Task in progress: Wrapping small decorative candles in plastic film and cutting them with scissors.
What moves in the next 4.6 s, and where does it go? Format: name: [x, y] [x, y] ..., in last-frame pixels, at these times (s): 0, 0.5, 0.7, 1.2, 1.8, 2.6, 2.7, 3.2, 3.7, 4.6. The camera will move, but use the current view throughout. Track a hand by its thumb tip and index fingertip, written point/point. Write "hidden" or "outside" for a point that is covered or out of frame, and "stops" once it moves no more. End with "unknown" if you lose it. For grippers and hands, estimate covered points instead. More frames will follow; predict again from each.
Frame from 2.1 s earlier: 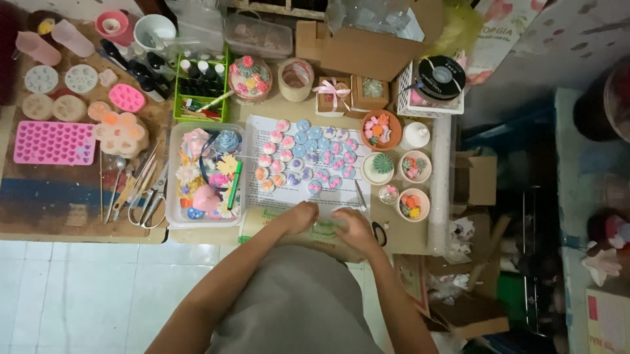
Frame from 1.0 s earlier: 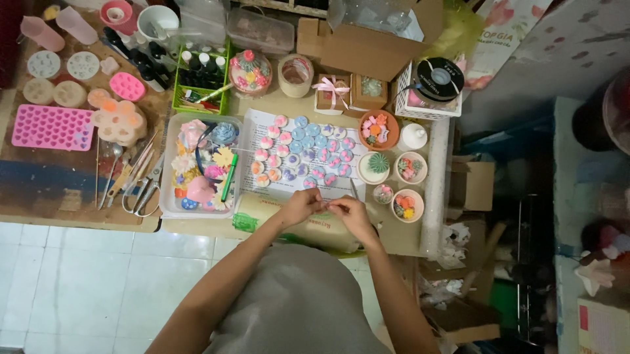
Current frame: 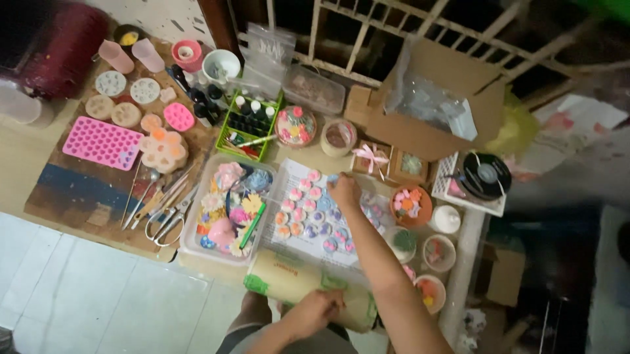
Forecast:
roll of plastic film: [310, 290] [309, 291] [311, 296] [323, 318] [325, 327] [326, 320] [323, 318] [327, 314] stops
black-handled scissors: outside outside outside outside outside outside outside outside outside [396, 329]
small blue candle: [333, 181] [339, 194] [350, 225] [383, 274] [389, 300] [351, 304] [350, 305] [347, 295] [350, 296] [351, 297]
left hand: [334, 310]/[339, 307] [332, 310]/[336, 305] [334, 307]/[338, 304] [343, 304]/[342, 300] [345, 307]/[344, 302] [345, 280]/[347, 276] [344, 275]/[344, 272] [341, 273]/[342, 273] [346, 283]/[345, 275] [347, 279]/[347, 284]
right hand: [328, 180]/[338, 176] [329, 197]/[343, 186] [343, 234]/[349, 215] [385, 273]/[382, 253] [396, 289]/[386, 273] [366, 278]/[343, 285] [362, 284]/[344, 284] [340, 306]/[342, 279] [343, 298]/[344, 275] [383, 326]/[391, 312]

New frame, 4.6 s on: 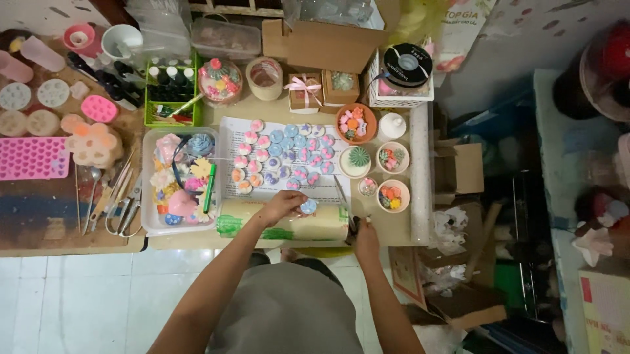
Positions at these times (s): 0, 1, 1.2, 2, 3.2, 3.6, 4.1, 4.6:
black-handled scissors: [348, 212] [321, 237] [337, 238] [336, 234] [352, 231] [393, 197] [377, 191] [377, 191]
small blue candle: [308, 206] [305, 200] [303, 199] [307, 202] [302, 188] [299, 181] [303, 177] [294, 185]
left hand: [305, 197]/[308, 202] [300, 192]/[305, 195] [299, 192]/[305, 198] [305, 195]/[309, 195] [297, 184]/[300, 184] [288, 178]/[294, 181] [288, 171]/[290, 178] [274, 175]/[288, 180]
right hand: [357, 231]/[361, 217] [337, 241]/[317, 254] [344, 243]/[337, 261] [354, 250]/[354, 229] [347, 246]/[351, 231] [384, 209]/[392, 217] [358, 192]/[354, 188] [315, 187]/[312, 188]

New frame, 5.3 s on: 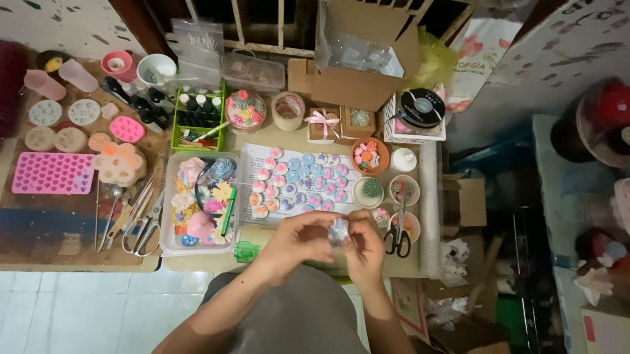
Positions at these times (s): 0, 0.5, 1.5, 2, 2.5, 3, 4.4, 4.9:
small blue candle: [339, 231] [306, 239] [303, 258] [310, 259] [316, 240] [316, 246] [318, 254] [316, 260]
left hand: [324, 229]/[337, 220] [320, 260]/[310, 228] [307, 275]/[300, 248] [311, 274]/[306, 244] [312, 258]/[323, 222] [309, 269]/[328, 229] [306, 253]/[318, 245] [306, 255]/[309, 239]
right hand: [339, 237]/[343, 233] [339, 242]/[344, 233] [326, 230]/[325, 232] [318, 241]/[305, 231] [326, 258]/[338, 231] [317, 262]/[337, 241] [333, 231]/[330, 231] [313, 244]/[311, 232]

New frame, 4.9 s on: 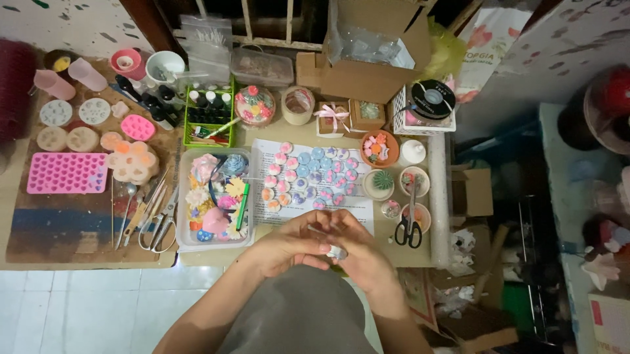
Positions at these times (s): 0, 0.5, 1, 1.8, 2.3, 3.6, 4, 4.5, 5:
small blue candle: [336, 252] [301, 188] [299, 144] [306, 146] stops
left hand: [326, 247]/[327, 231] [293, 180]/[299, 182] [303, 138]/[302, 137] [317, 237]/[314, 229] [359, 253]/[358, 242] [358, 229]/[358, 230] [350, 244]/[348, 244] [344, 238]/[343, 241] [346, 239]/[347, 240]
right hand: [332, 236]/[330, 224] [357, 236]/[357, 236] [380, 264]/[381, 267] [378, 243]/[381, 238] [376, 252]/[382, 245] [378, 235]/[375, 232] [324, 163]/[324, 154] [314, 157]/[312, 144] [326, 157]/[325, 151]

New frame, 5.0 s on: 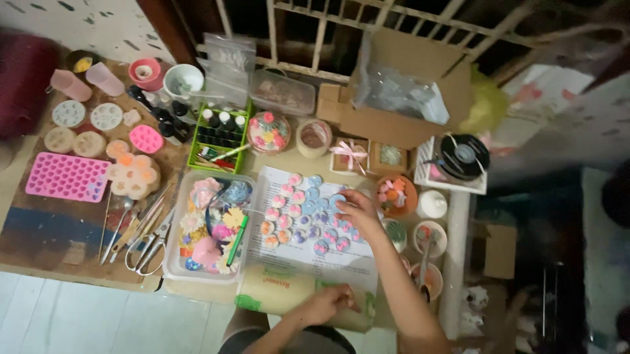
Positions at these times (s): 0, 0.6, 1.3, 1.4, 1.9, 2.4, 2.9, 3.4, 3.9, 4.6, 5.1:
roll of plastic film: [306, 298] [324, 301] stops
small blue candle: [337, 203] [386, 269] [364, 283] [366, 286] [364, 284] stops
left hand: [349, 302]/[349, 304] [374, 312]/[374, 309] [375, 280]/[376, 277] [375, 275]/[376, 275] [370, 279]/[371, 271] [377, 289]/[380, 282] [372, 287]/[373, 285] [371, 287]/[373, 285] [372, 294]/[376, 291] [372, 296]/[381, 296] [372, 289]/[373, 286]
right hand: [339, 204]/[339, 196] [409, 281]/[402, 269] [385, 293]/[375, 283] [393, 295]/[378, 285] [377, 313]/[386, 273] [373, 306]/[372, 288] [376, 306]/[384, 293] [390, 294]/[391, 296] [382, 288]/[383, 288] [375, 288]/[377, 284] [422, 295]/[436, 300]

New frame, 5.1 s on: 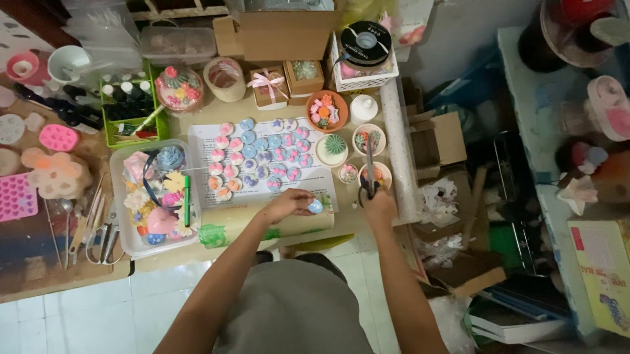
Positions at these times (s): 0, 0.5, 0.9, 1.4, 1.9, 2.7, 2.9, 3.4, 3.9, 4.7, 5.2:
black-handled scissors: [370, 175] [374, 225] [358, 220] [345, 224] [338, 219] [373, 161] [372, 164] [330, 177] stops
small blue candle: [315, 206] [314, 203] [317, 203] [315, 197] [312, 190] [291, 169] [281, 170] [247, 173] [226, 193] [197, 202] [224, 209]
left hand: [312, 199]/[316, 199] [312, 197]/[316, 196] [315, 196]/[316, 197] [313, 191]/[314, 193] [309, 184]/[311, 189] [276, 170]/[281, 171] [265, 172]/[271, 172] [221, 173]/[237, 171] [205, 189]/[223, 170] [208, 227]/[198, 184] [220, 231]/[205, 195]
right hand: [363, 192]/[377, 192] [383, 243]/[386, 221] [377, 236]/[378, 217] [365, 240]/[364, 219] [355, 231]/[354, 216] [369, 185]/[382, 182] [367, 188]/[382, 183] [259, 186]/[259, 180] [237, 204]/[238, 196] [242, 203]/[235, 194] [248, 197]/[238, 189]

